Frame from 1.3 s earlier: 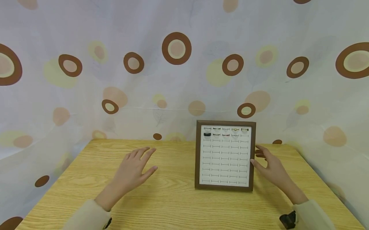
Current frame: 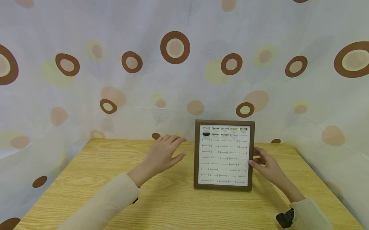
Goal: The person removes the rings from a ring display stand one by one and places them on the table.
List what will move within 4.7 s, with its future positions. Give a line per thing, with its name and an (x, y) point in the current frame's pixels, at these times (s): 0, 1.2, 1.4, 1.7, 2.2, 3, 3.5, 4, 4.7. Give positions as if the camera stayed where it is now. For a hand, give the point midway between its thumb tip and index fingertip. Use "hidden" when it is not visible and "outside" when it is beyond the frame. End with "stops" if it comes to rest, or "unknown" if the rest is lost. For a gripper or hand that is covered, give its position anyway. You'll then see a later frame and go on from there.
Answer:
left hand: (190, 146) (210, 135) (210, 134) (210, 135) (210, 134) (210, 135) (209, 135) stops

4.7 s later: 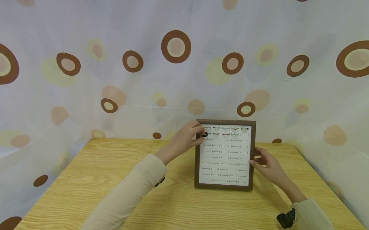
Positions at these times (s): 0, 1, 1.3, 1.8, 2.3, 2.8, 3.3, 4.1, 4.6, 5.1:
wide black ring: (205, 134) (181, 152) (177, 164) (178, 172) stops
left hand: (208, 136) (185, 154) (182, 164) (182, 173) (182, 174) (185, 165) (192, 150) (206, 134) (211, 128) (210, 128)

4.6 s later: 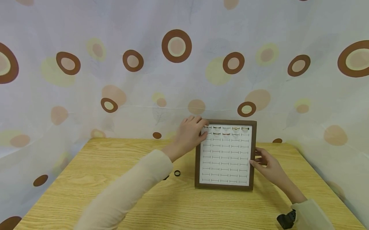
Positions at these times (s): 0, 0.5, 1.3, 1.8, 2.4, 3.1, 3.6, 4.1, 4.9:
thin silver ring: (208, 128) (208, 128) (208, 128) (209, 128) (208, 128) (201, 134) (184, 145) (172, 162) (170, 170)
left hand: (211, 128) (211, 128) (211, 128) (212, 129) (211, 129) (204, 134) (189, 145) (177, 162) (175, 170)

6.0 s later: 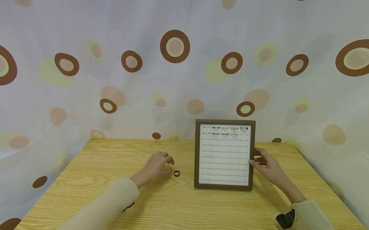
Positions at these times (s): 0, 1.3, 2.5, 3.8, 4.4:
left hand: (178, 165) (208, 138) (218, 133) stops

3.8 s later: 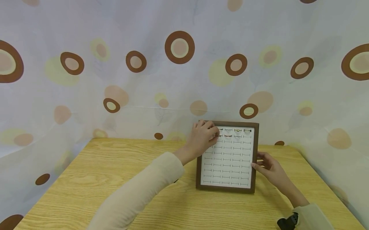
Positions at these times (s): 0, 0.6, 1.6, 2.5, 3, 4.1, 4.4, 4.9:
thin gold ring: (219, 135) (219, 136) (185, 156) (172, 177) stops
left hand: (221, 136) (221, 137) (189, 157) (177, 177) (177, 179) (192, 159) (201, 150) (213, 137)

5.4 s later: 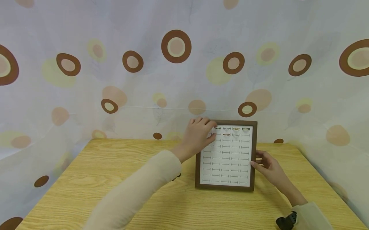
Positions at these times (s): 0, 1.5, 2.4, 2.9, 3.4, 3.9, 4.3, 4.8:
thin dark metal ring: (217, 128) (218, 128) (218, 128) (212, 130) (190, 140) (171, 160) (166, 170) (165, 173)
left hand: (218, 129) (220, 128) (220, 128) (214, 130) (193, 141) (175, 161) (171, 169) (170, 172)

